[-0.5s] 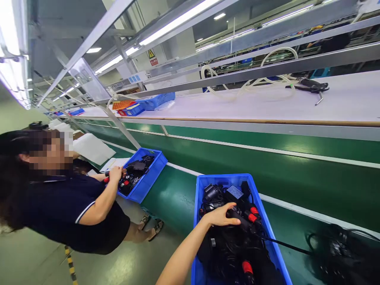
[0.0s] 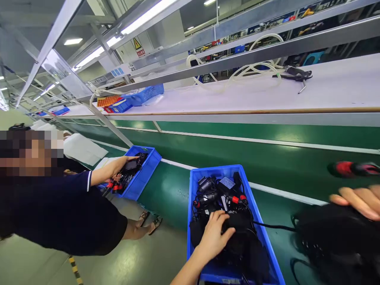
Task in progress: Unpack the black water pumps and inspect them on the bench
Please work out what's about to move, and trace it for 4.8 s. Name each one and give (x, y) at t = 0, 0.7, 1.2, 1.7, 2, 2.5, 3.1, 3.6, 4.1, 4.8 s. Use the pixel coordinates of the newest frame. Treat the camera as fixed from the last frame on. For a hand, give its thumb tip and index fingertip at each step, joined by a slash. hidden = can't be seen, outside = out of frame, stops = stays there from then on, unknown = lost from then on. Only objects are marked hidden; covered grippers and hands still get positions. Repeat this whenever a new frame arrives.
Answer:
bunch of black power adapters and cables: (240, 226) (218, 221) (210, 205) (233, 215) (229, 206) (207, 202) (205, 207) (219, 204) (202, 225) (189, 247)
left hand: (237, 234)/(234, 218) (207, 198)/(221, 200) (194, 184)/(196, 177) (223, 196)/(250, 187) (231, 216)/(243, 213) (209, 190)/(212, 191) (208, 192)/(212, 195) (231, 198)/(238, 211) (202, 200)/(208, 222) (167, 193)/(172, 224)
right hand: (369, 177)/(361, 211) (231, 185)/(233, 192) (237, 184)/(243, 197) (212, 154)/(220, 169) (220, 150)/(221, 159) (230, 212)/(233, 210) (235, 196)/(236, 201) (224, 186)/(225, 199) (244, 183)/(246, 183) (245, 205)/(241, 190)

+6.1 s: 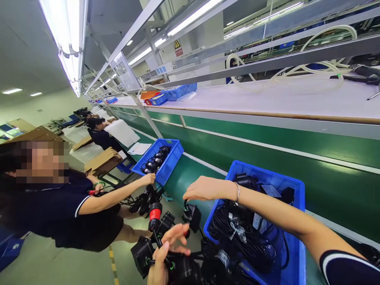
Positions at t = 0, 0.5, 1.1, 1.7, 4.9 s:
bunch of black power adapters and cables: (175, 253) (174, 256) (176, 218) (190, 248) outside
left hand: (170, 239)/(180, 233) (169, 238)/(176, 260) (137, 207)/(149, 228) (158, 227)/(177, 239) unknown
right hand: (191, 205)/(190, 205) (195, 214)/(189, 202) outside/(213, 269) unknown

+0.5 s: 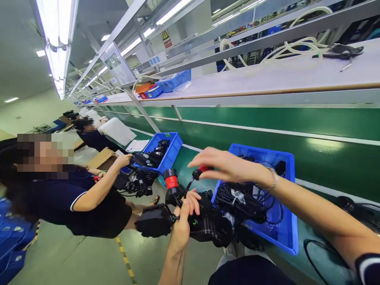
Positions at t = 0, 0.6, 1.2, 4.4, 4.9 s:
bunch of black power adapters and cables: (187, 218) (189, 182) (205, 205) outside (224, 250)
left hand: (185, 196)/(192, 213) (168, 150)/(175, 172) (184, 166)/(197, 180) unknown
right hand: (205, 173)/(198, 166) (223, 244)/(219, 231) (292, 239)/(322, 245) (215, 283)/outside (229, 251)/(235, 264)

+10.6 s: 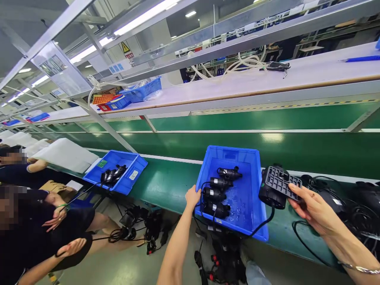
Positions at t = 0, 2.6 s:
blue plastic crate: (230, 190) (219, 186)
black water pump: (276, 187) (260, 183)
right hand: (288, 184)/(293, 199) (266, 190)/(271, 188)

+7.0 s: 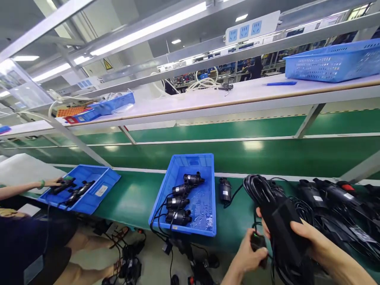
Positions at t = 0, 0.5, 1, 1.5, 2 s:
black water pump: (193, 179) (193, 179) (193, 179) (192, 181) (182, 176)
black power adapter with coiled cable: (284, 228) (246, 200) (241, 203) stops
left hand: (270, 250)/(259, 234) (232, 191)/(235, 197) (195, 218)/(194, 210) (164, 238)/(164, 233) (174, 166)/(181, 172)

